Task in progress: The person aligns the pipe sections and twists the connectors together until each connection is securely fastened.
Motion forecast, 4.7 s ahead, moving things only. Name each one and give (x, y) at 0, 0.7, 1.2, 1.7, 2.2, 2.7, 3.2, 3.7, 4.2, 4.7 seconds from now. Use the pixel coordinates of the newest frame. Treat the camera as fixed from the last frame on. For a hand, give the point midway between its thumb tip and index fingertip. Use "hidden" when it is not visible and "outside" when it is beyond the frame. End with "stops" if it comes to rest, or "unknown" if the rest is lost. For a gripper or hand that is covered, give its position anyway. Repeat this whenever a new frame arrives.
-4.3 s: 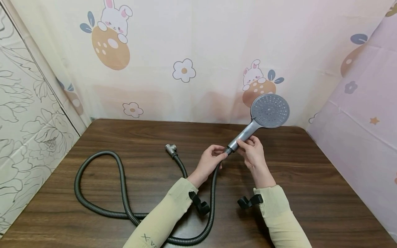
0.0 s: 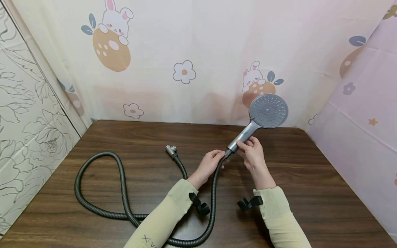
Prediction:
gray handheld shower head: (259, 121) (257, 120) (257, 120) (257, 121) (256, 123) (255, 127) (253, 130) (250, 133) (247, 135) (244, 136)
dark gray flexible shower hose: (213, 207) (213, 207) (214, 207) (213, 208) (213, 209) (213, 211) (212, 213) stops
left hand: (232, 154) (233, 154) (234, 156) (232, 157) (233, 157) (233, 161) (233, 164) (233, 165) stops
right hand: (247, 139) (246, 139) (245, 139) (244, 140) (245, 141) (247, 144) (246, 148) (244, 149) (243, 150) (241, 152)

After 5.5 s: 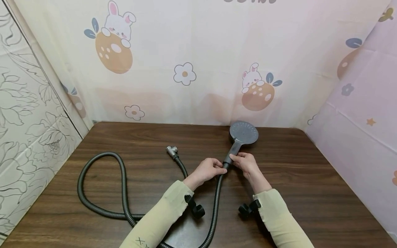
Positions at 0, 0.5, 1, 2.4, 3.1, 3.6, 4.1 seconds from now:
dark gray flexible shower hose: (215, 216) (216, 217) (216, 217) (216, 217) (222, 218) stops
left hand: (231, 170) (232, 172) (232, 172) (231, 172) (226, 162) (217, 152) (208, 144)
right hand: (239, 155) (239, 156) (239, 156) (241, 156) (241, 150) (240, 148) (241, 144)

